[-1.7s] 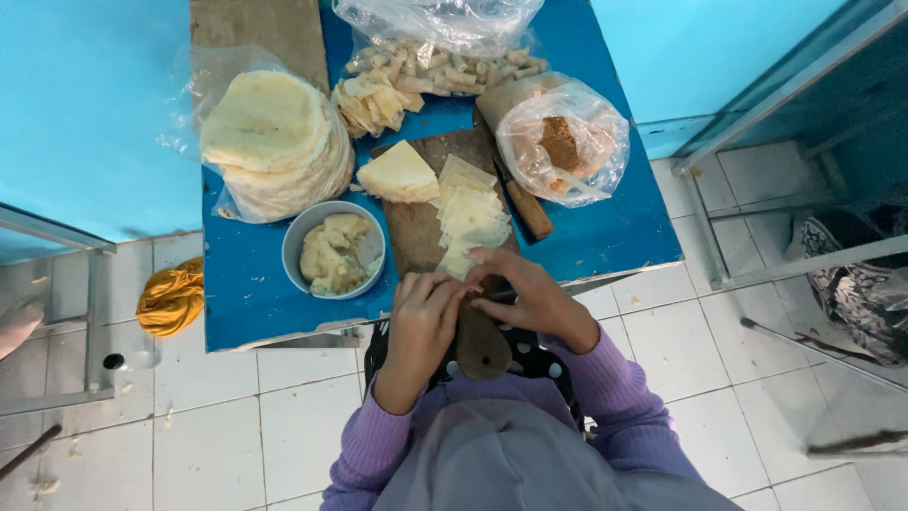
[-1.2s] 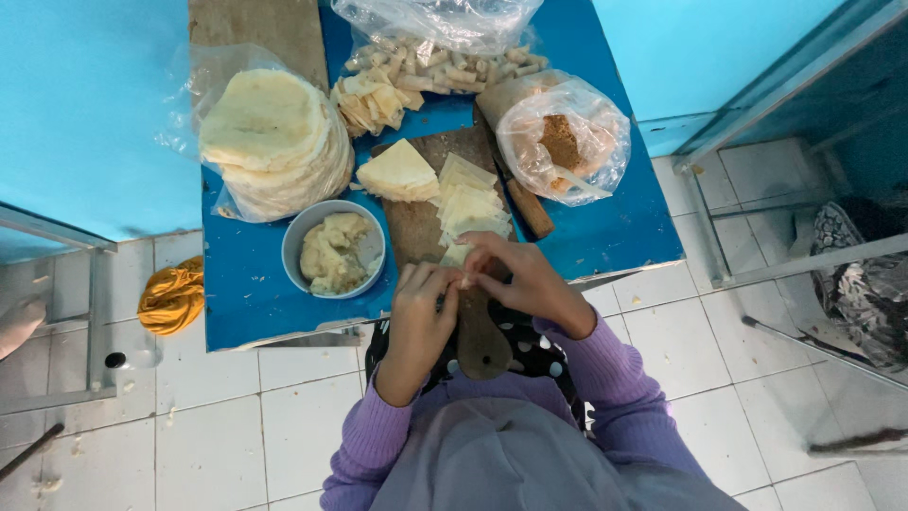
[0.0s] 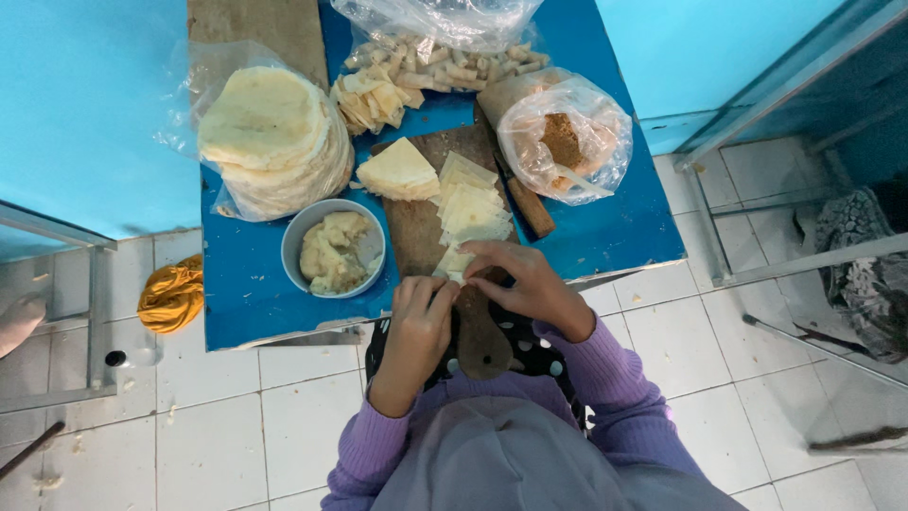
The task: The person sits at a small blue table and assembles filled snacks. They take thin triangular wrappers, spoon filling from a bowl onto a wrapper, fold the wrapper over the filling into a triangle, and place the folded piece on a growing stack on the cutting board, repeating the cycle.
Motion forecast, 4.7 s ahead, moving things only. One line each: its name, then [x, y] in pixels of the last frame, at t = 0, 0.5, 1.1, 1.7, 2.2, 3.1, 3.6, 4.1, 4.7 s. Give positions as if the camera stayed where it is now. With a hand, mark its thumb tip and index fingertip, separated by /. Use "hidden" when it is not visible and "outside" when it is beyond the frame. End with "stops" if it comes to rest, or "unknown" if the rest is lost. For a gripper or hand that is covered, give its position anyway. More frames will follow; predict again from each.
small translucent plastic spoon: [580, 180] [580, 180] [580, 180] [580, 180] [580, 180] [580, 180] [580, 180] [580, 180] [580, 204]
thin triangular pastry wrapper: [455, 270] [455, 260] [447, 256] [456, 262] [452, 267] [470, 243] [480, 299] outside hidden
thin triangular pastry wrapper: hidden hidden hidden hidden hidden [457, 302] [457, 302] [451, 344] [459, 334]
left hand: [450, 305]/[457, 286] [459, 282]/[453, 268] [442, 274]/[445, 264] [448, 272]/[450, 263] [448, 282]/[446, 268] [447, 281]/[421, 230] [487, 319]/[446, 258] [446, 359]/[418, 312] [439, 355]/[422, 348]
right hand: [473, 283]/[462, 246] [472, 272]/[456, 232] [469, 269]/[448, 234] [474, 270]/[456, 244] [465, 278]/[454, 250] [479, 245]/[492, 193] [495, 309]/[493, 244] [573, 12]/outside [602, 234]/[616, 200]

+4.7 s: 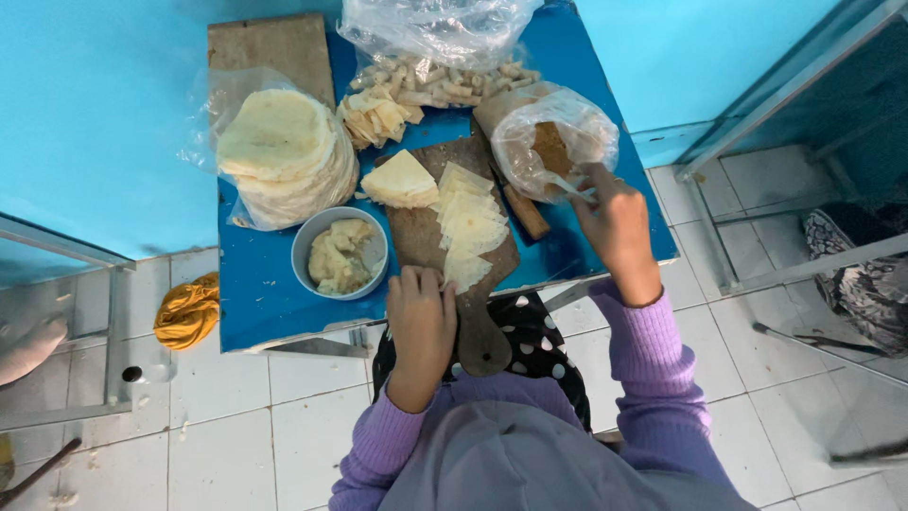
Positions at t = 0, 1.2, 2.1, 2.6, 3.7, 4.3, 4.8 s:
small translucent plastic spoon: [565, 186] [590, 176] [485, 258] [486, 255] [487, 253] [568, 170] [568, 170]
left hand: [452, 287]/[439, 282] [449, 282]/[441, 268] [442, 283]/[450, 259] [442, 283]/[452, 261] [445, 276]/[444, 259] [447, 270]/[445, 247] [443, 280]/[447, 255]
right hand: [573, 196]/[581, 169] [624, 175]/[640, 157] [511, 246]/[517, 224] [511, 243]/[518, 222] [516, 244]/[526, 219] [572, 188]/[618, 151] [485, 267]/[493, 230]

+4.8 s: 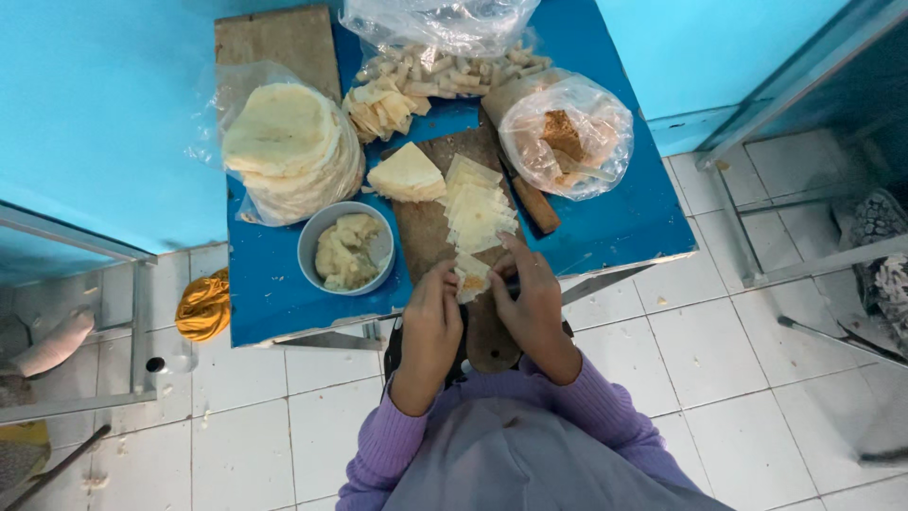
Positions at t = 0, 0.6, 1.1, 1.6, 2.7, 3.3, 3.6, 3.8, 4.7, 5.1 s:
thin triangular pastry wrapper: [471, 278] [472, 275] [469, 270] [469, 272] [465, 267] [463, 264] [462, 264] [463, 264] [460, 248] [476, 251]
left hand: [447, 290]/[452, 264] [465, 289]/[465, 275] [467, 285]/[462, 263] [464, 291]/[465, 277] [467, 286]/[463, 277] [460, 280]/[460, 271] [456, 274]/[458, 266] [457, 276]/[457, 266] [450, 252]/[445, 230] [475, 259]/[461, 231]
right hand: [493, 275]/[502, 236] [488, 276]/[503, 231] [482, 289]/[490, 255] [489, 299]/[480, 254] [478, 277]/[468, 224] [476, 281]/[464, 240] [474, 272]/[456, 226] [475, 268]/[457, 227] [472, 252]/[473, 211] [488, 261]/[485, 209]

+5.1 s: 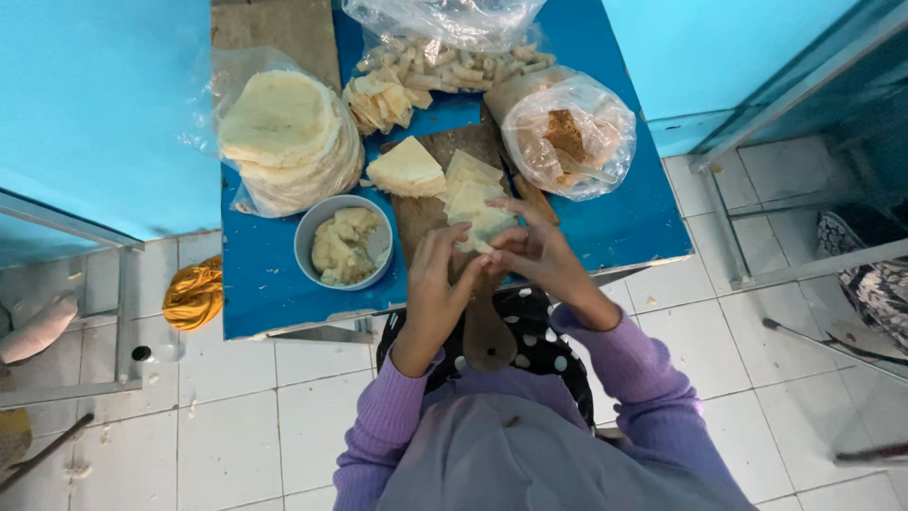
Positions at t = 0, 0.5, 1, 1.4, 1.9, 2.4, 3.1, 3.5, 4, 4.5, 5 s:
small translucent plastic spoon: [585, 170] [582, 173] [579, 176] [590, 174] [529, 230] [496, 250] [497, 248] [498, 248] [583, 193] [607, 151] [607, 151]
thin triangular pastry wrapper: hidden [481, 225] [482, 225] [478, 247] [472, 252] [475, 252] [476, 251] [478, 250] [480, 249] [478, 245] [480, 241]
left hand: [480, 256]/[466, 227] [466, 242]/[448, 225] [471, 242]/[458, 236] [457, 261]/[443, 240] [449, 267]/[437, 251] [450, 273]/[438, 248] [456, 278]/[466, 256] [459, 280]/[468, 252] [457, 269]/[457, 248] [463, 264]/[465, 248] [473, 263]/[473, 253]
right hand: [492, 258]/[490, 204] [556, 72]/outside [578, 178]/[594, 152] [616, 176]/[638, 158] [566, 228]/[580, 207] [532, 254]/[548, 230] [530, 252]/[552, 229] [532, 252]/[554, 222] [624, 207]/[655, 186] [511, 255]/[531, 205] [503, 252]/[529, 202]

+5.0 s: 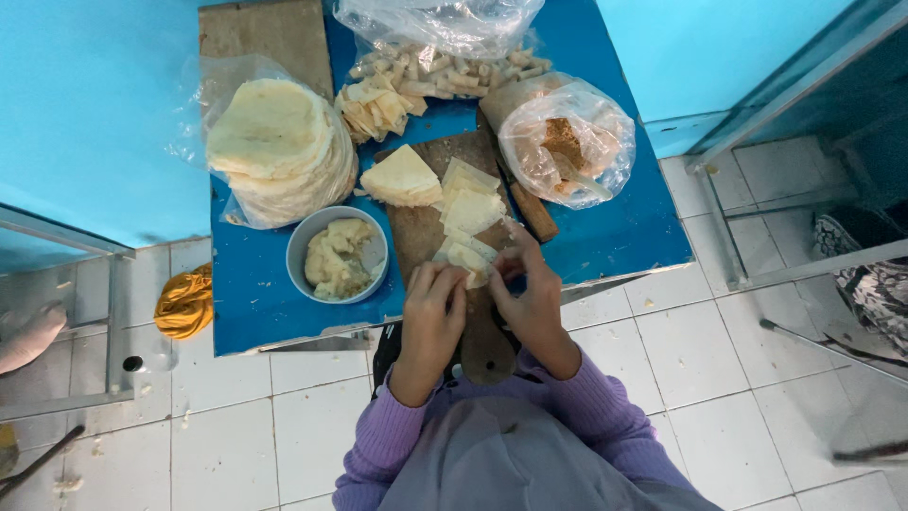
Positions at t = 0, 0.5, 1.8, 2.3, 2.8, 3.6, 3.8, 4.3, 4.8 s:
small translucent plastic spoon: [580, 177] [580, 177] [580, 177] [580, 177] [580, 177] [580, 177] [577, 180] [571, 185] [565, 190]
thin triangular pastry wrapper: [467, 261] [459, 256] [465, 246] [470, 251] [471, 254] [475, 259] [490, 239] hidden hidden
left hand: [461, 283]/[461, 274] [461, 281]/[460, 267] [469, 271]/[465, 264] [461, 257]/[461, 251] [451, 247]/[453, 234] [479, 269]/[453, 236] [465, 277]/[445, 255] [445, 276]/[431, 267] [437, 269]/[423, 254]
right hand: [491, 269]/[515, 222] [470, 286]/[480, 242] [482, 264]/[468, 216] [480, 255]/[472, 204] [472, 244]/[459, 213] [482, 269]/[478, 222] [495, 239]/[484, 196] [574, 172]/[586, 158] [570, 193]/[581, 173]

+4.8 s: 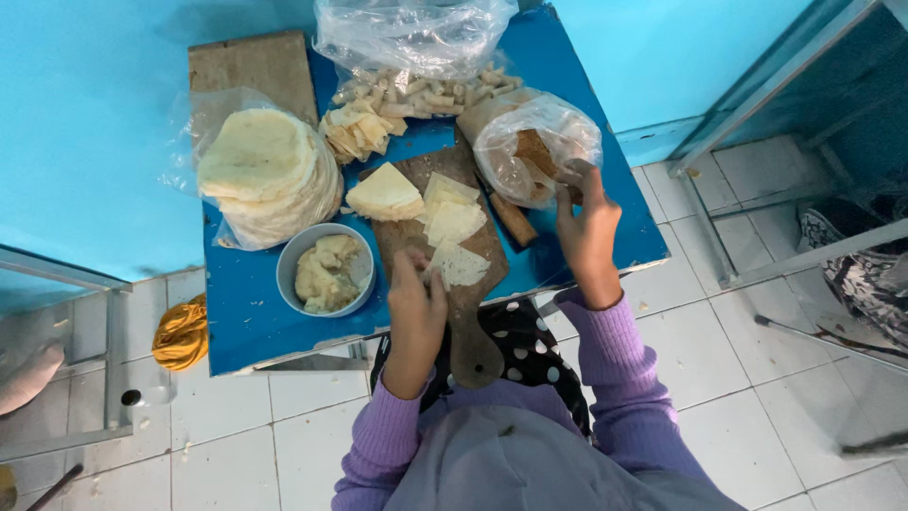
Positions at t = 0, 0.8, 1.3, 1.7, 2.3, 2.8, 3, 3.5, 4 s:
small translucent plastic spoon: [558, 185] [556, 200] [559, 210] [482, 265] [490, 262] [550, 171] stops
left hand: [435, 270]/[420, 256] [435, 285]/[417, 257] [432, 288]/[414, 256] [430, 281]/[416, 258] [426, 274]/[423, 255] [445, 274]/[442, 260] [447, 274]/[442, 257] [448, 278]/[445, 265] [445, 284]/[443, 272]
right hand: [562, 188]/[572, 167] [598, 204]/[616, 190] [604, 213]/[621, 199] [517, 265]/[530, 243] [533, 281]/[546, 273] [511, 254]/[530, 221] [476, 276]/[492, 233] [468, 272]/[479, 231] [464, 297]/[457, 248]

